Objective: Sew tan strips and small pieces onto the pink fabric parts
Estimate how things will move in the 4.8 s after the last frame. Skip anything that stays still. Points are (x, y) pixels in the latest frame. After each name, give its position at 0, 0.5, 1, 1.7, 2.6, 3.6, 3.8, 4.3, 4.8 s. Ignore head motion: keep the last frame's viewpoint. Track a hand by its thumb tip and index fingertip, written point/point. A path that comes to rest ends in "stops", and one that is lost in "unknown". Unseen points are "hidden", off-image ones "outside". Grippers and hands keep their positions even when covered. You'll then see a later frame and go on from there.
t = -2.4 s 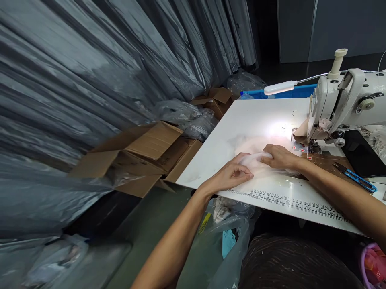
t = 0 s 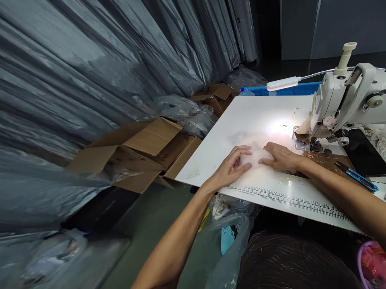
left hand: (250, 164)/(250, 161) (255, 175)/(251, 182) (251, 165)/(245, 175) (253, 174)/(254, 175) (254, 180)/(252, 177) (254, 176)/(253, 176) (254, 173)/(253, 176) (252, 159)/(248, 166) (254, 172)/(253, 173)
right hand: (260, 162)/(263, 157) (262, 159)/(262, 157) (257, 164)/(262, 158) (262, 159)/(262, 157) (259, 157)/(263, 155) (261, 153)/(263, 151) (261, 153)/(265, 153) (260, 159)/(263, 153) (260, 155)/(265, 153)

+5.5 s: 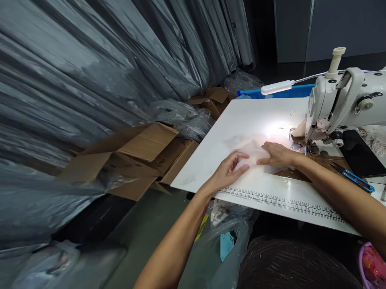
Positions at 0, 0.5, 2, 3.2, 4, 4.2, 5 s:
left hand: (248, 165)/(247, 162) (252, 172)/(252, 171) (249, 177)/(249, 174) (246, 172)/(246, 177) (243, 156)/(243, 160) (239, 154)/(240, 149) (243, 169)/(242, 175)
right hand: (258, 162)/(260, 156) (261, 158)/(262, 157) (259, 150)/(265, 151) (259, 152)/(265, 151) (255, 166)/(262, 155) (256, 156)/(263, 154) (256, 155)/(265, 154)

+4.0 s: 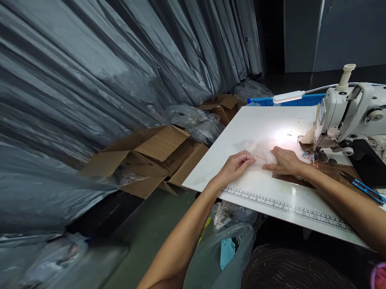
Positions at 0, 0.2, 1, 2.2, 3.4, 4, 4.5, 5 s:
stack of pale pink sheer fabric pieces: (267, 153) (267, 151) (265, 152) (268, 151) (267, 152) (279, 146) (278, 141) (268, 163)
left hand: (253, 160)/(253, 164) (250, 158)/(251, 152) (253, 173)/(251, 178) (250, 155)/(252, 155) (245, 156)/(247, 149) (250, 173)/(250, 177) (245, 168)/(251, 168) (248, 146)/(252, 141)
right hand: (263, 170)/(270, 160) (264, 160)/(271, 159) (265, 159)/(273, 159) (260, 166)/(271, 161) (267, 158)/(273, 158) (279, 136)/(285, 139) (284, 127)/(284, 137) (261, 176)/(259, 181)

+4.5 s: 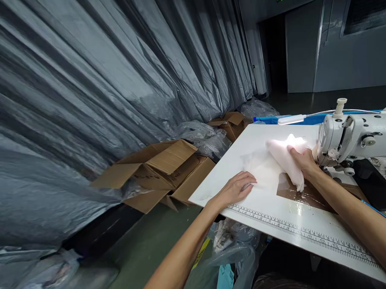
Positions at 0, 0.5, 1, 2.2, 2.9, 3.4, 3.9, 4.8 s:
stack of pale pink sheer fabric pieces: (282, 158) (273, 180) (264, 202) (278, 186) (271, 187) stops
sheer white tulle piece: hidden hidden hidden hidden (260, 169) (251, 158) (245, 138) (256, 149)
left hand: (251, 185)/(257, 184) (254, 162)/(258, 158) (262, 197)/(270, 190) (273, 197)/(271, 185) (270, 183)/(270, 190) (246, 153)/(243, 158) (248, 123)/(245, 126) (262, 139)/(256, 142)
right hand: (288, 145)/(289, 154) (266, 193)/(265, 198) (261, 211)/(263, 212) (300, 192)/(291, 187) (302, 191)/(294, 185) (294, 201)/(286, 187) (294, 200)/(284, 186) (297, 199)/(288, 185)

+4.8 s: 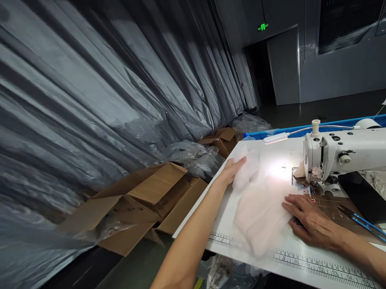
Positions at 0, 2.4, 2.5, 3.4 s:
sheer white tulle piece: (246, 169) (343, 272) (346, 276) hidden
white lace and tan fabric piece: (377, 183) outside outside outside
left hand: (251, 158)/(246, 161) (351, 235)/(340, 237) (356, 240)/(345, 235) unknown
right hand: (292, 220)/(281, 206) outside unknown

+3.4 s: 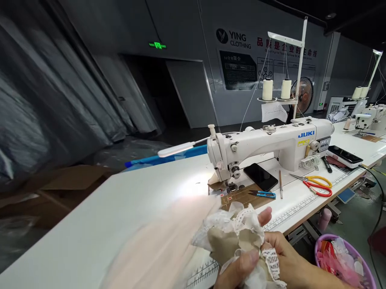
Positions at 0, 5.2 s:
white lace and tan fabric piece: (241, 239) (273, 199)
right hand: (242, 259)/(258, 266) (267, 188)/(261, 185)

